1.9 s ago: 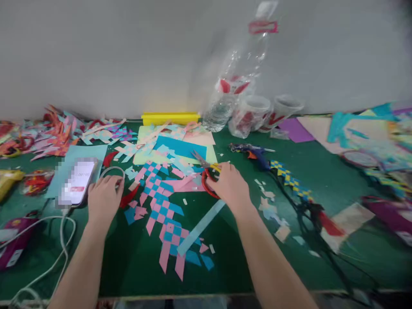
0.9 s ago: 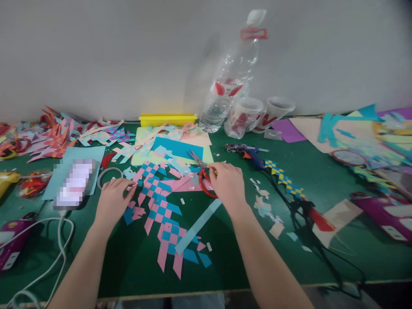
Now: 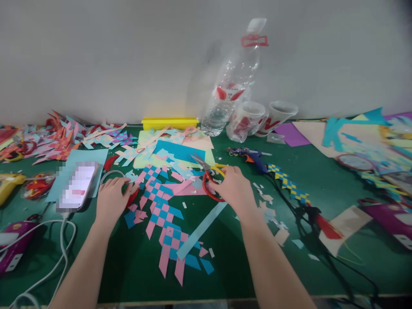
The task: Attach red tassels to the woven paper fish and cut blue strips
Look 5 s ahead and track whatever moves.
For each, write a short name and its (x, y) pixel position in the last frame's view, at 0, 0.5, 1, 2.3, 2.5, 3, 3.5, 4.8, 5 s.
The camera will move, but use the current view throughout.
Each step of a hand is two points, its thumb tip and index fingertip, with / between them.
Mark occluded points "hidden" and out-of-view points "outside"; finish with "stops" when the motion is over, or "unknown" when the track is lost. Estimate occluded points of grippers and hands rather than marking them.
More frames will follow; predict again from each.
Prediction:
red-handled scissors: (209, 182) (242, 169) (204, 183) stops
yellow-handled scissors: (215, 170) (234, 164) (213, 172) stops
thin white tape roll: (113, 181) (113, 181) (113, 181) (113, 181) (113, 181) (113, 184) (154, 185) (170, 193) (162, 193)
red tassel: (133, 197) (133, 197) (133, 197) (148, 220) (158, 229) (173, 242) (173, 242) (173, 218) (173, 220)
left hand: (131, 183)/(130, 182) (119, 182)/(118, 181) (110, 191)/(111, 186) (149, 207)/(151, 211) (158, 219)/(159, 219) (112, 194)/(112, 190) (153, 199)/(155, 196) (168, 207)/(173, 197) (169, 205)/(169, 207)
right hand: (210, 180)/(221, 171) (235, 165)/(229, 166) (204, 182)/(211, 171) (168, 205)/(163, 198) (158, 217)/(158, 215) (163, 215)/(168, 219) (164, 213)/(160, 207) (176, 188)/(178, 198) (178, 189)/(178, 193)

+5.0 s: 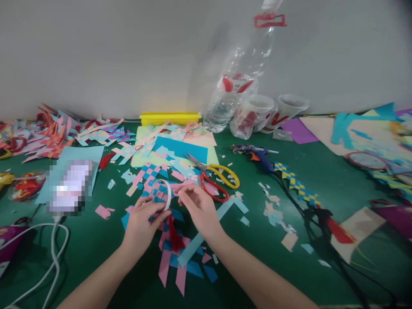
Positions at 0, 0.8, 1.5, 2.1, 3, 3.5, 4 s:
thin white tape roll: (161, 195) (169, 198) (165, 206) (161, 192) (166, 191) (160, 196) (156, 198)
left hand: (168, 209)/(169, 210) (172, 218)/(174, 200) (166, 210)/(169, 203) (167, 207)/(167, 208) (161, 209)/(166, 195) (165, 209)/(171, 209) (165, 209)/(170, 208)
right hand: (179, 192)/(179, 195) (182, 197)/(172, 188) (178, 204)/(166, 196) (185, 194)/(178, 184) (176, 204)/(168, 201) (173, 207)/(168, 210) (171, 205)/(169, 206)

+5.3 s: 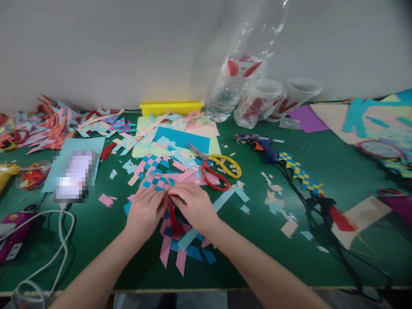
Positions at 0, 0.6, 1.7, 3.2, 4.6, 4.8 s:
thin white tape roll: (158, 188) (128, 168) (132, 172) stops
red tassel: (174, 220) (175, 221) (169, 221) (157, 199) (150, 193) (149, 193)
left hand: (165, 195)/(167, 195) (139, 176)/(142, 172) (168, 198)/(167, 203) (163, 189)/(162, 186) (162, 188)/(165, 188) (162, 187)/(165, 187)
right hand: (172, 194)/(168, 196) (179, 190)/(175, 192) (179, 185)/(177, 185) (174, 189)/(174, 189) (167, 186)/(168, 186) (168, 187)/(169, 185)

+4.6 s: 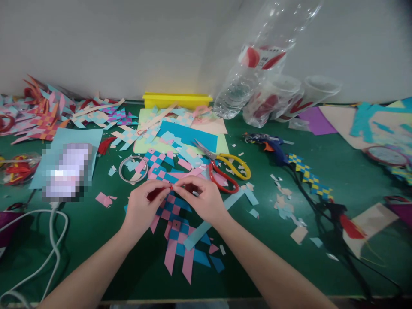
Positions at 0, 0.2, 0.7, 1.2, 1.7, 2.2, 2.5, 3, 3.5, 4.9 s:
left hand: (168, 189)/(171, 188) (168, 188)/(171, 188) (167, 189)/(171, 190) (167, 192)/(172, 194) (169, 191)/(172, 194) (168, 186)/(169, 191) (169, 187)/(171, 196) stops
right hand: (175, 187)/(175, 187) (175, 189)/(177, 186) (174, 192)/(168, 190) (176, 193)/(171, 191) (175, 193)/(172, 195) (180, 187)/(175, 188) (174, 195)/(171, 196) (175, 193)/(170, 193) stops

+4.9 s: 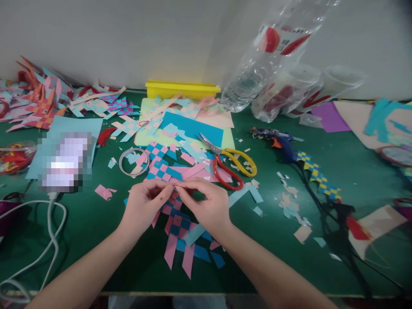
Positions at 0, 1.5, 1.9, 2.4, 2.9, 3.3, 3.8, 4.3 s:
red tassel: (158, 191) (158, 195) (157, 193) (157, 194) (156, 194) (157, 195) (151, 191) (149, 185)
left hand: (174, 186)/(175, 192) (172, 191)/(173, 197) (172, 187)/(170, 198) (173, 190)/(171, 200) (173, 188)/(171, 198) (171, 187)/(173, 195) (164, 183)/(166, 189) (161, 179)/(162, 185)
right hand: (179, 187)/(175, 187) (179, 190)/(170, 192) (177, 191)/(172, 193) (179, 192)/(172, 194) (178, 192)/(176, 195) (177, 190)/(171, 190) (170, 184)/(165, 183) (166, 180)/(161, 179)

